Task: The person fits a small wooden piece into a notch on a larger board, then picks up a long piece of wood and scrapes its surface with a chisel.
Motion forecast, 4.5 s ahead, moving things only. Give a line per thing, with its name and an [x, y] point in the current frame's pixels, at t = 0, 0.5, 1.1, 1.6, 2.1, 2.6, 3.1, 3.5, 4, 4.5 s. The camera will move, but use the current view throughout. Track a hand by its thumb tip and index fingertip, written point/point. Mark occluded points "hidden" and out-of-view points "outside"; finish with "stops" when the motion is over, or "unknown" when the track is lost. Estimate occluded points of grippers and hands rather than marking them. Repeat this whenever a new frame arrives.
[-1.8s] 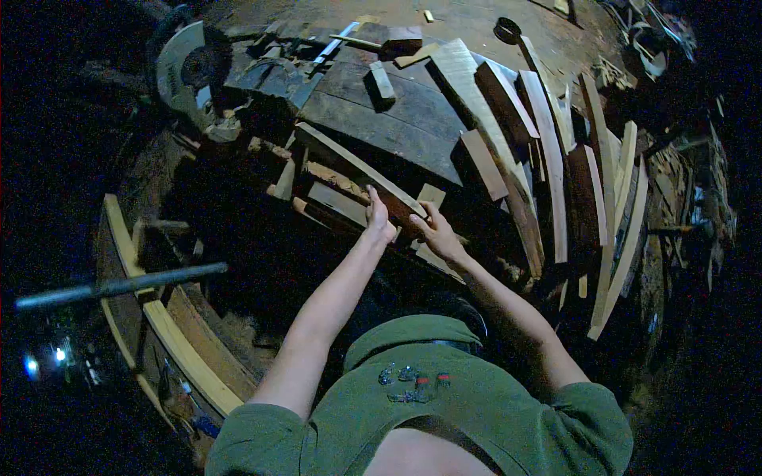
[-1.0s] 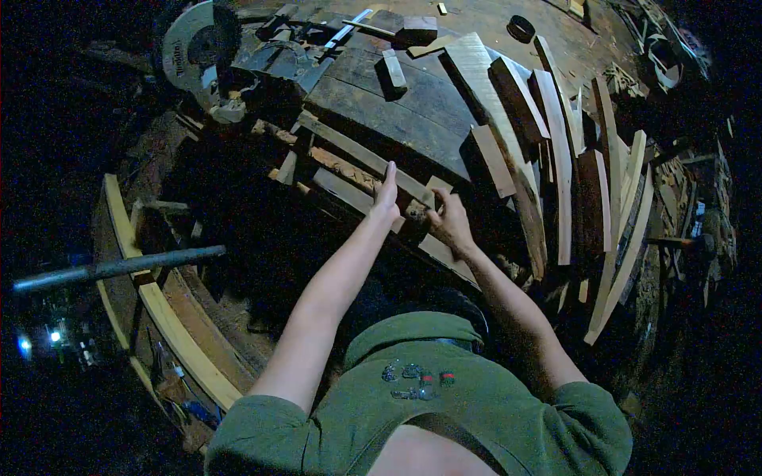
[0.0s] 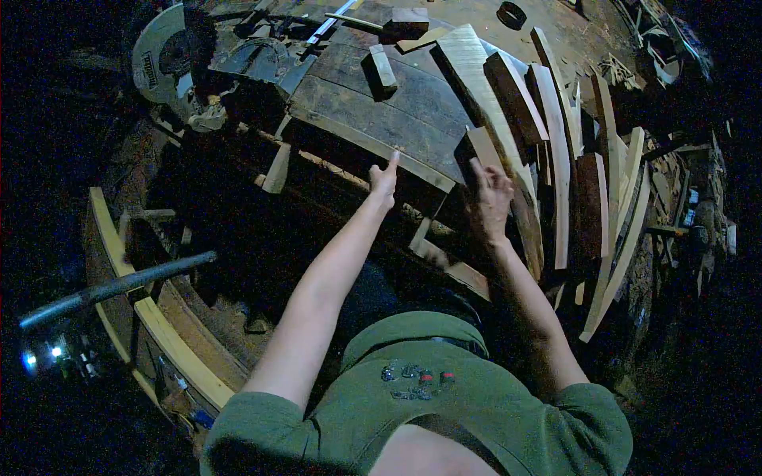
brown rectangular wooden hand plane: [486, 161] [472, 157] [401, 155] [292, 115] [408, 170] [362, 144] [352, 134] [437, 183] [313, 116] [427, 176]
left hand: [396, 153]/[376, 167] [424, 187]/[402, 180] [395, 156]/[393, 165] [285, 110]/[292, 112] [412, 167]/[413, 180] [362, 135]/[349, 142] [354, 127]/[346, 138] [442, 184]/[417, 178] [308, 106]/[314, 117] [431, 171]/[404, 167]
right hand: [472, 188]/[479, 159] [485, 184]/[477, 153] [415, 173]/[407, 156] [299, 120]/[280, 107] [424, 184]/[415, 166] [376, 155]/[370, 144] [367, 149]/[360, 136] [449, 199]/[441, 183] [324, 123]/[315, 114] [443, 190]/[437, 179]

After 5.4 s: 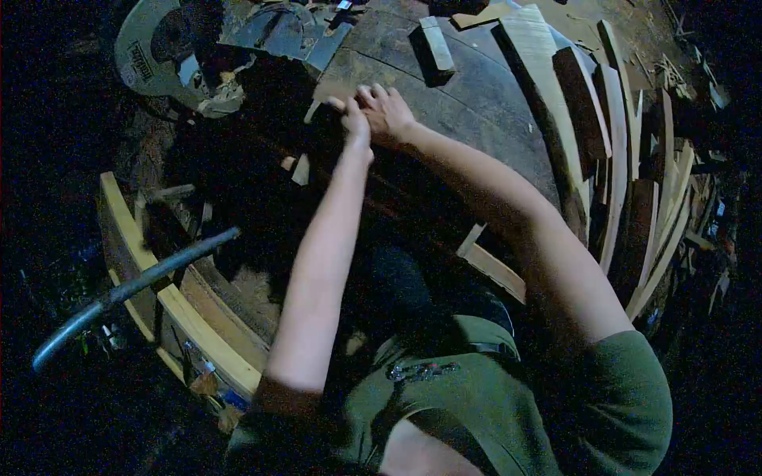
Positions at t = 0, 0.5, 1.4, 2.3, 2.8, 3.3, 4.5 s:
brown rectangular wooden hand plane: [354, 101] [499, 189] [406, 134] [330, 101] [471, 163] [550, 163] [502, 188]
left hand: [347, 98]/[346, 105] [504, 194]/[476, 179] [417, 128]/[413, 139] [323, 98]/[335, 111] [474, 162]/[446, 158] [450, 146]/[417, 160] [483, 198]/[451, 194]
right hand: [369, 119]/[356, 105] [509, 213]/[502, 201] [430, 160]/[423, 141] [347, 118]/[337, 106] [486, 190]/[471, 169] [524, 209]/[516, 184] [519, 213]/[502, 190]

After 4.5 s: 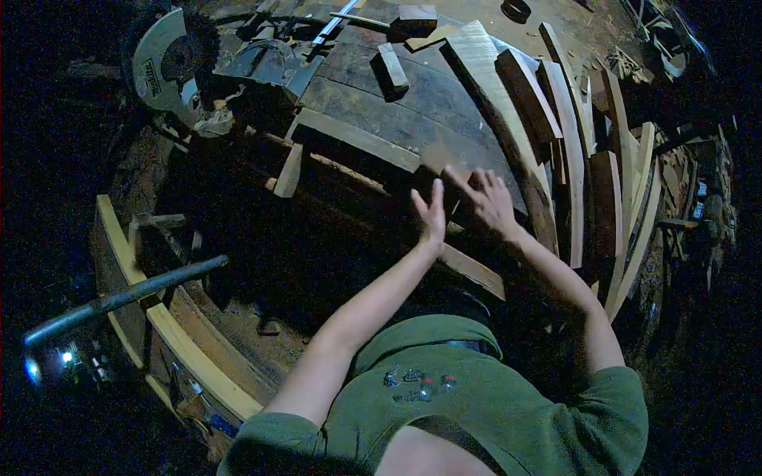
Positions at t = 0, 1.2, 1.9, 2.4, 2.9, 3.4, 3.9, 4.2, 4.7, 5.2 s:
brown rectangular wooden hand plane: [455, 174] [400, 154] [364, 133] [359, 136] [422, 162] [317, 115] [452, 182] [397, 154] [312, 117] [445, 183]
left hand: [437, 183]/[413, 190] [398, 152]/[389, 158] [363, 129]/[347, 134] [361, 127]/[349, 138] [429, 163]/[408, 162] [315, 109]/[320, 119] [461, 184]/[450, 192] [403, 150]/[406, 166] [309, 113]/[320, 114] [452, 191]/[424, 185]
right hand: [478, 199]/[455, 175] [409, 168]/[402, 153] [376, 149]/[372, 141] [372, 152]/[363, 137] [442, 183]/[435, 171] [325, 128]/[313, 113] [465, 201]/[455, 184] [414, 174]/[408, 159] [322, 130]/[310, 117] [460, 208]/[454, 191]

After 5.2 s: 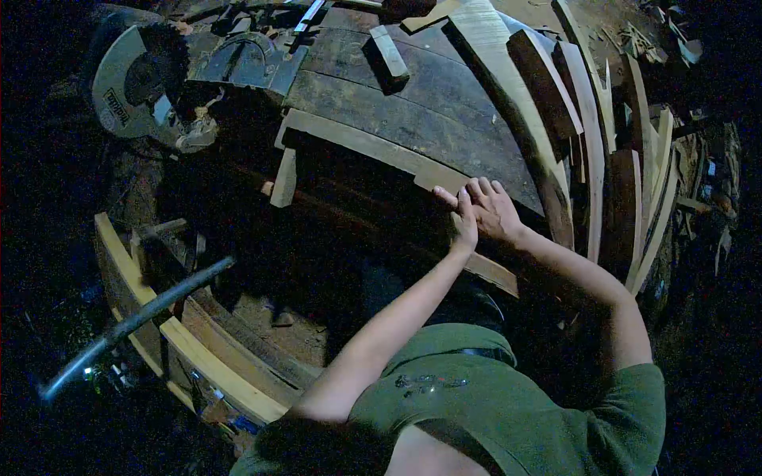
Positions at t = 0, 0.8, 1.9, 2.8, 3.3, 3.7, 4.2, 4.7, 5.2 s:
brown rectangular wooden hand plane: [456, 188] [362, 143] [336, 134] [305, 127] [430, 168] [407, 164] [303, 122] [479, 176] [517, 161]
left hand: [464, 195]/[432, 186] [364, 136]/[360, 154] [335, 129]/[338, 139] [301, 126]/[317, 134] [435, 172]/[427, 176] [412, 167]/[394, 171] [296, 117]/[317, 123] [469, 182]/[436, 190] [425, 175]/[393, 189]
right hand: [473, 214]/[466, 195] [379, 159]/[369, 140] [354, 148]/[341, 133] [316, 144]/[310, 134] [446, 192]/[437, 174] [425, 184]/[416, 170] [316, 136]/[309, 126] [493, 204]/[473, 184] [481, 209]/[479, 181]

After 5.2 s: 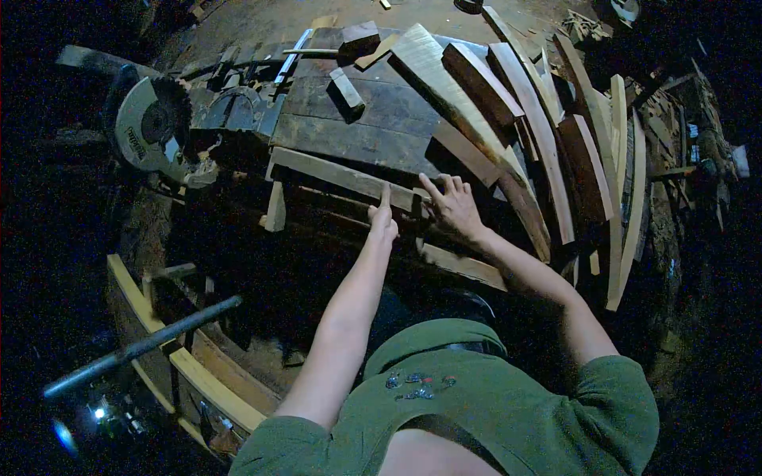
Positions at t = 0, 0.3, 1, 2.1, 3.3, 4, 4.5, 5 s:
brown rectangular wooden hand plane: [464, 154] [464, 154] [464, 154] [316, 159] [320, 155] [429, 186] [296, 150] [384, 173]
left hand: [388, 184]/[369, 206] [380, 182]/[381, 199] [393, 173]/[378, 188] [313, 159]/[323, 167] [323, 155]/[328, 159] [437, 188]/[407, 189] [298, 150]/[304, 158] [391, 171]/[393, 179]
right hand: [436, 200]/[426, 174] [434, 203]/[418, 184] [451, 184]/[435, 161] [328, 176]/[317, 163] [335, 169]/[332, 159] [446, 201]/[440, 190] [313, 163]/[308, 154] [405, 187]/[395, 176]

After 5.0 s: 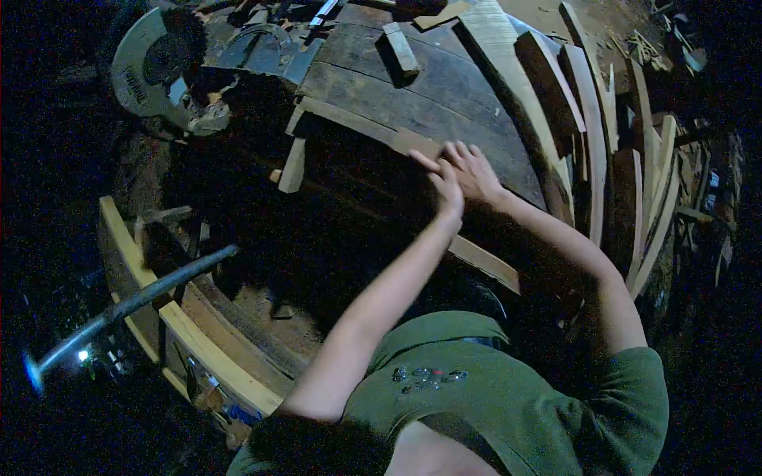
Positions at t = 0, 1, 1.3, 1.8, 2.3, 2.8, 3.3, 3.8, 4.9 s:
brown rectangular wooden hand plane: [431, 155] [327, 106] [458, 168] [360, 121] [360, 123] [449, 174] [315, 117] [468, 177] [473, 179]
left hand: [442, 157]/[437, 161] [329, 104]/[332, 113] [469, 175]/[461, 177] [366, 122]/[370, 135] [365, 127]/[366, 137] [455, 186]/[447, 186] [319, 121]/[313, 126] [482, 186]/[474, 193] [490, 189]/[475, 195]
right hand: [451, 175]/[442, 160] [344, 122]/[333, 109] [473, 191]/[468, 174] [380, 141]/[374, 127] [379, 142]/[369, 128] [469, 198]/[458, 179] [336, 135]/[331, 125] [481, 200]/[477, 185] [489, 201]/[482, 182]

